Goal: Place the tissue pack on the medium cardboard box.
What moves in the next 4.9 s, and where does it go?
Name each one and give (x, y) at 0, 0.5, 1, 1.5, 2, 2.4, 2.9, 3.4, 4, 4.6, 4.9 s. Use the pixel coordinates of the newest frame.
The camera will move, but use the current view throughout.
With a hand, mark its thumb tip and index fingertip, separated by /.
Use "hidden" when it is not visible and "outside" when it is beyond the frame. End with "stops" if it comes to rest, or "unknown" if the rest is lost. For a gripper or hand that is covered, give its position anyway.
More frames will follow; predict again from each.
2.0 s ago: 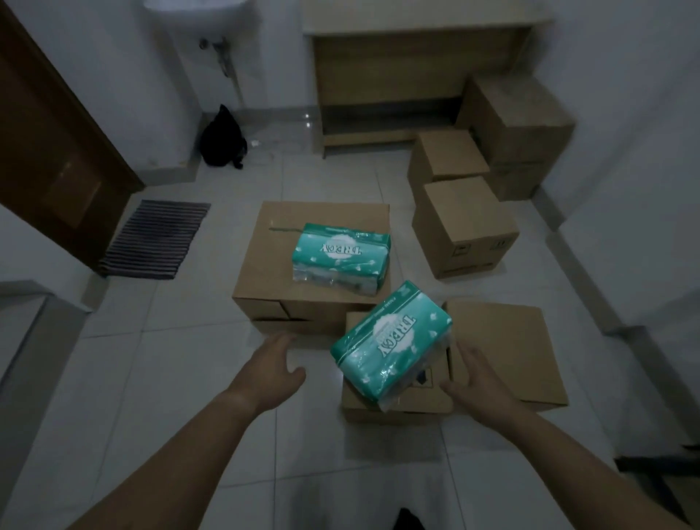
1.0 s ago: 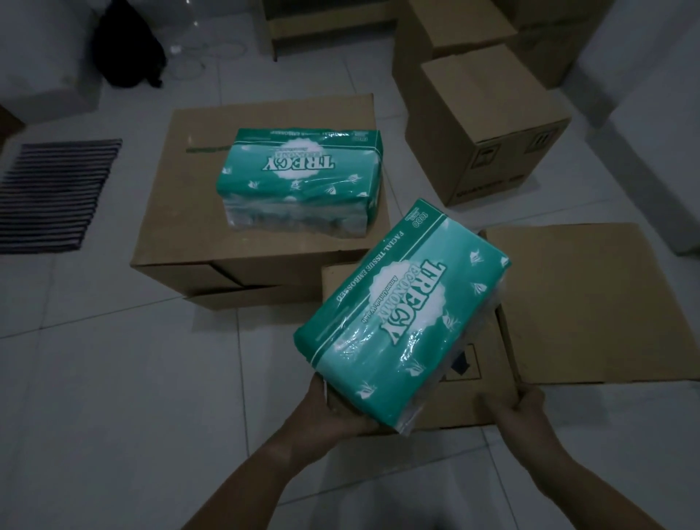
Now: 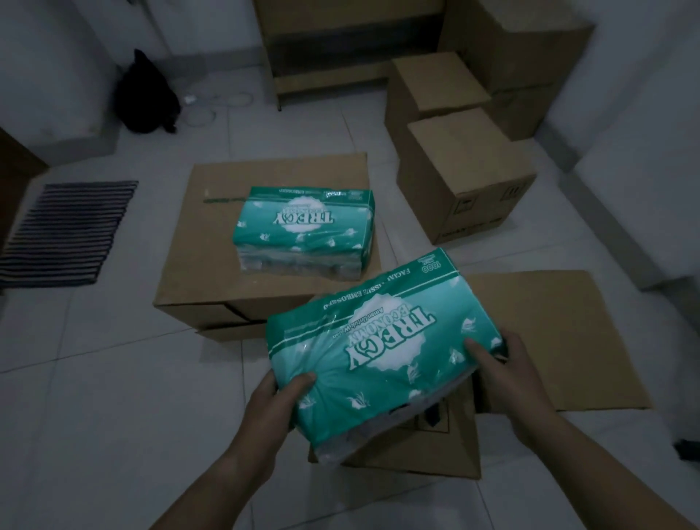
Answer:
green tissue pack: (383, 350) (551, 249) hidden hidden outside outside (553, 74) (498, 107) (478, 131) stops
left hand: (312, 379)/(314, 362) (244, 160)/(238, 135) unknown

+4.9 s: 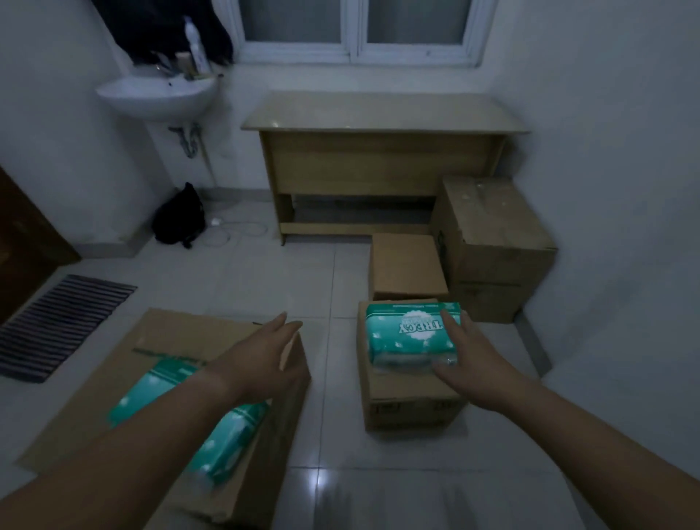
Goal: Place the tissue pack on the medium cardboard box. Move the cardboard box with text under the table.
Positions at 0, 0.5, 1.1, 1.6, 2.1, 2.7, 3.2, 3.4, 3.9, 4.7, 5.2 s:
left hand: (301, 365)/(300, 312) outside unknown
right hand: (428, 362)/(444, 306) outside unknown

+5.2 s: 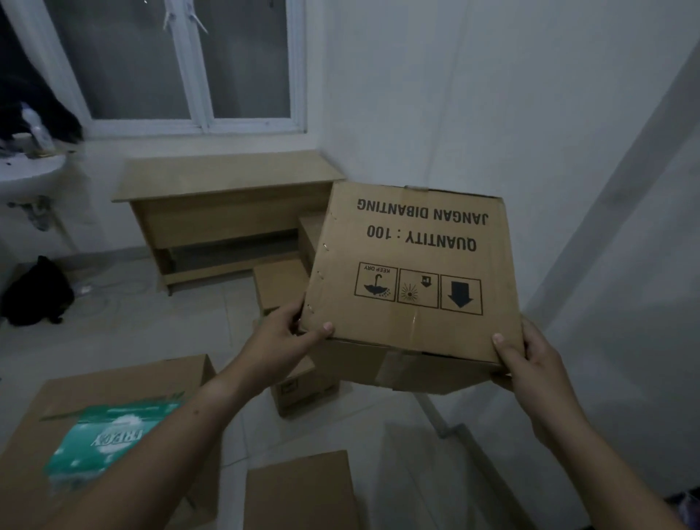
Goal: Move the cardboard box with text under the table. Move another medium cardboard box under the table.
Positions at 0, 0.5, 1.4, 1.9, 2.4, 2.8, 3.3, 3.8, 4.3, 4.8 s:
cardboard box with black text: (416, 282) (424, 266) (379, 323) (373, 327) (373, 327) (373, 335) stops
left hand: (333, 323)/(325, 293) (377, 286)/(373, 272) (359, 340)/(354, 330) (354, 343)/(349, 335) (356, 334)/(353, 330) (336, 310)/(330, 295) (258, 276)/(250, 252) (180, 366)/(160, 317) outside/(75, 491) outside
right hand: (498, 332)/(495, 307) (478, 289)/(477, 273) (410, 329)/(407, 321) (400, 332)/(398, 325) (398, 334)/(397, 327) (370, 304)/(374, 295) (334, 283)/(343, 247) (319, 347)/(327, 282) (310, 526)/(326, 413) outside

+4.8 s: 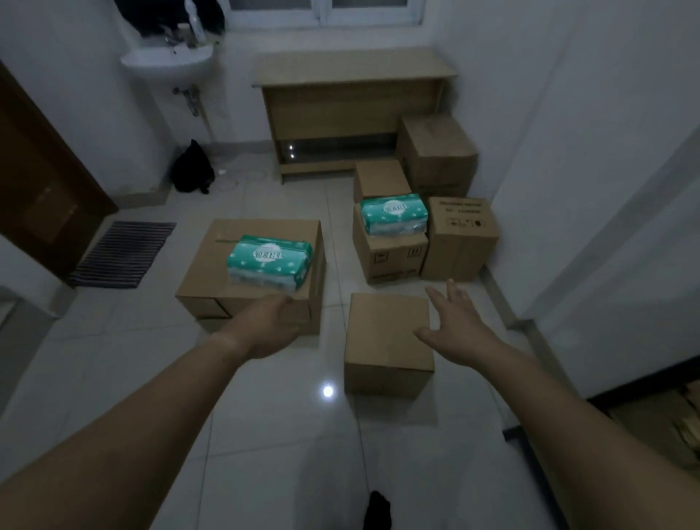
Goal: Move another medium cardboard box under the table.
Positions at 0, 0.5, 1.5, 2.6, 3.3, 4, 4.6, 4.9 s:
plain medium cardboard box: (388, 339) (388, 339) (392, 359) (442, 228) (478, 234) (480, 212) stops
left hand: (299, 327)/(296, 303) (338, 324)/(327, 302) (365, 352)/(358, 344) (399, 155)/(395, 140) (436, 145)/(440, 144) (452, 151)/(452, 147) (455, 175)/(454, 166) (456, 176)/(453, 166)
right hand: (413, 327)/(430, 283) (424, 339)/(437, 311) (420, 361)/(433, 359) (524, 192)/(539, 172) (509, 172)/(519, 168) (511, 164)/(530, 151) (507, 177)/(512, 166) (504, 177)/(510, 171)

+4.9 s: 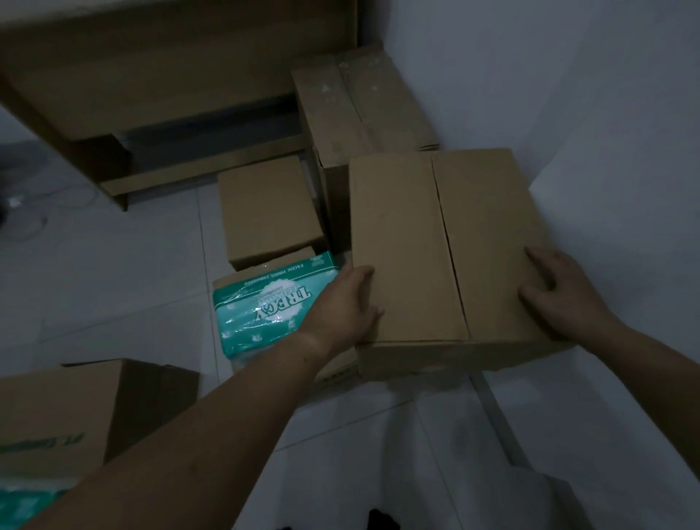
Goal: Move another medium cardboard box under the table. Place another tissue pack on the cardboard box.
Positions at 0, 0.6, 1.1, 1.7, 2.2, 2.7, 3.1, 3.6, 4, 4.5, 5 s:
plain medium cardboard box: (451, 258) (463, 239) stops
green tissue pack: (24, 505) (24, 505) (24, 505) (24, 505) (24, 505) (24, 505) (24, 505) outside outside outside outside
left hand: (382, 305)/(372, 264) (357, 311)/(348, 260) outside unknown
right hand: (515, 287)/(526, 250) (479, 297)/(490, 246) (199, 471)/(227, 365) unknown

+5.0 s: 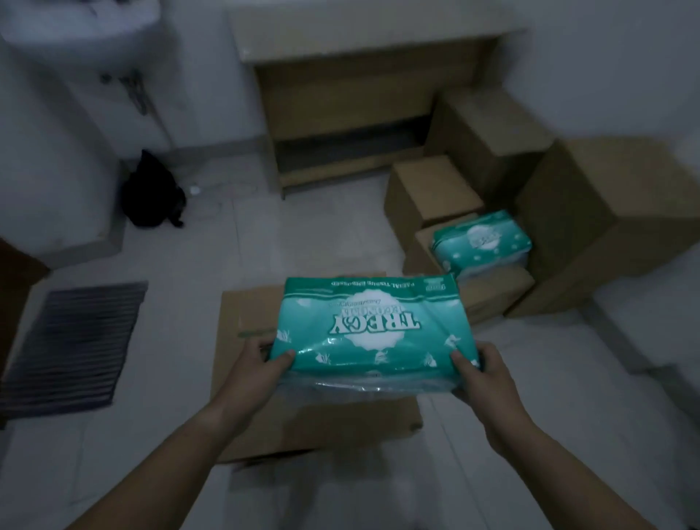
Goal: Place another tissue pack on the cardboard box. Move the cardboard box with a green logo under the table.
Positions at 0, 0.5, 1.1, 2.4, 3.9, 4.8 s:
green tissue pack: (372, 332) outside outside outside outside hidden
left hand: (292, 348)/(281, 341) (501, 129)/(454, 107) outside (644, 140)/(630, 124) (451, 274)/(451, 258) (261, 464)/(240, 435)
right hand: (457, 350)/(459, 345) outside outside outside (579, 274)/(586, 235) (443, 410)/(447, 378)

